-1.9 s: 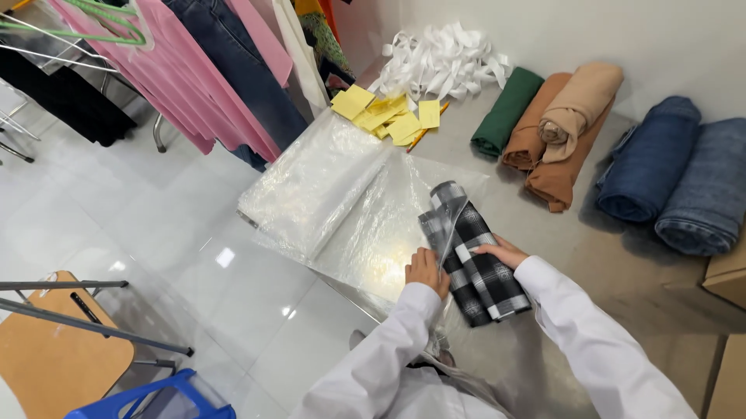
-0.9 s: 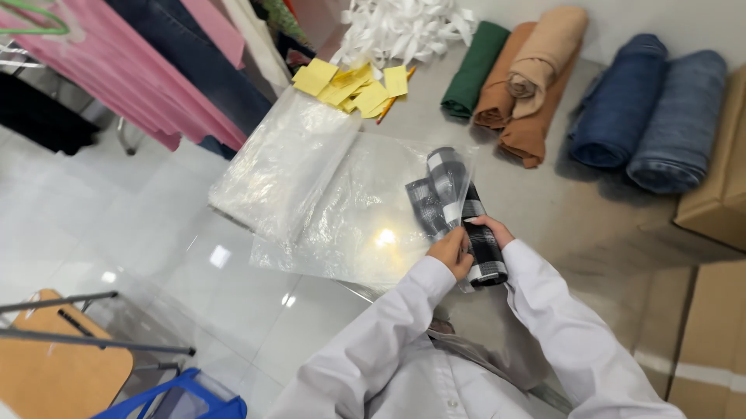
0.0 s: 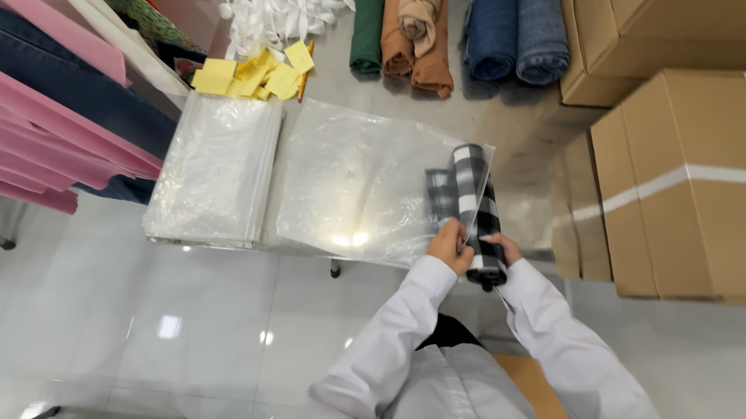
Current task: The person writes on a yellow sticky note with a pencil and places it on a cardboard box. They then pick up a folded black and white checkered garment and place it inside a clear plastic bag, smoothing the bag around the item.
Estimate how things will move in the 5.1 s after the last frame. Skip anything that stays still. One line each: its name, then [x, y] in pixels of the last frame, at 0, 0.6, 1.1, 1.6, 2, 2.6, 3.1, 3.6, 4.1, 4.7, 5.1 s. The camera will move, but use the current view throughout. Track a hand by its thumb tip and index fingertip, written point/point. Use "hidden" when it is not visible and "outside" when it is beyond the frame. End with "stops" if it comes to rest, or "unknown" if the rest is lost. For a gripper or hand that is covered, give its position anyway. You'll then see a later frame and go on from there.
black and white checkered garment: [473, 214] [453, 194] [444, 198] [433, 195] [443, 199] [430, 215] [431, 218] [422, 213] [413, 197] [383, 149] [390, 124]
clear plastic bag: [379, 184] [381, 192] [382, 175] [378, 190] [413, 181] [406, 191] [408, 199] [412, 194] [416, 203] [399, 194] [409, 193]
left hand: [468, 248]/[464, 234] [461, 258]/[457, 245] [423, 247]/[413, 240] [456, 256]/[450, 257] [389, 253]/[388, 262] [433, 255]/[449, 265] [430, 223]/[411, 246] [414, 213]/[401, 231] [409, 201]/[399, 208] [385, 147]/[367, 170] [391, 125]/[371, 137]
right hand: [487, 236]/[478, 235] [442, 218]/[443, 223] [439, 190]/[420, 195] [404, 195]/[401, 195] [445, 185]/[435, 198] [430, 207]/[420, 218] [498, 223]/[491, 230] [490, 215]/[495, 212] [483, 182]/[488, 186] [447, 202]/[445, 177] [465, 202]/[458, 182]

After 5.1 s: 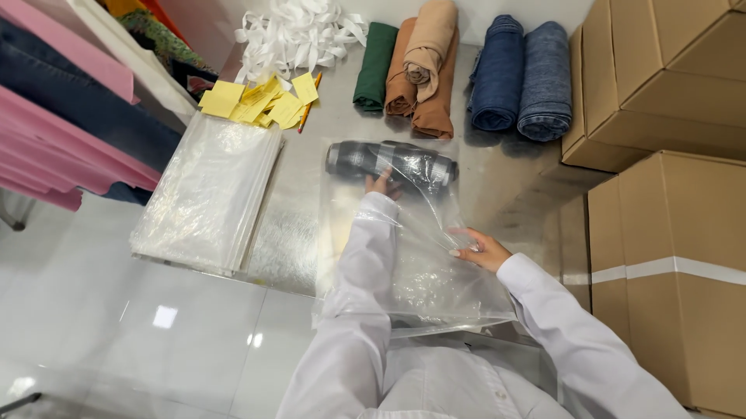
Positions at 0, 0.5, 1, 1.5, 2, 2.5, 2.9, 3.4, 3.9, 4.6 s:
black and white checkered garment: [390, 164] [391, 159] [405, 173] [405, 173] [405, 173] [405, 173] [401, 198] [399, 70] [395, 197] [394, 177]
clear plastic bag: [402, 236] [394, 240] [399, 241] [419, 253] [425, 261] [410, 249] [405, 221] [403, 103] [398, 207] [398, 199]
left hand: [392, 166]/[372, 172] [401, 164]/[391, 166] [427, 280]/[425, 275] [368, 309]/[381, 296] [302, 298]/[323, 299] [344, 206]/[340, 217] [319, 150]/[319, 152] [304, 114]/[312, 118] [320, 225]/[316, 228] [343, 192]/[334, 183]
right hand: [456, 255]/[452, 232] [460, 262]/[462, 243] [461, 300]/[460, 298] [501, 298]/[505, 300] [519, 243]/[492, 261] [468, 196]/[466, 203] [505, 156]/[505, 157] [512, 129]/[507, 132] [493, 233]/[490, 233] [454, 195]/[467, 188]

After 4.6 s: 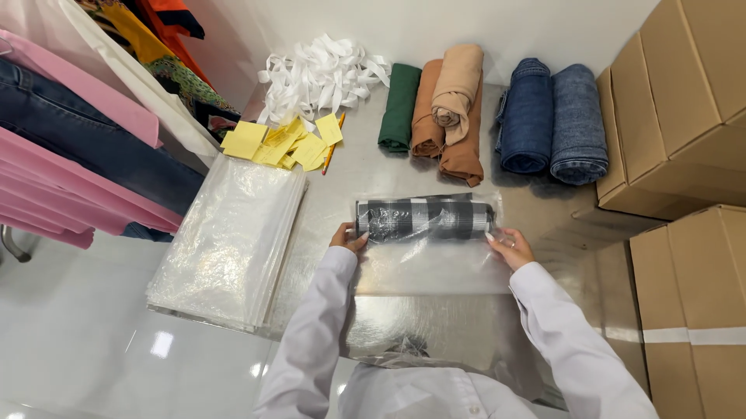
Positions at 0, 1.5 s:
left hand: [372, 235]/[361, 225] [421, 252]/[406, 221]
right hand: [488, 238]/[501, 229] [438, 249]/[450, 218]

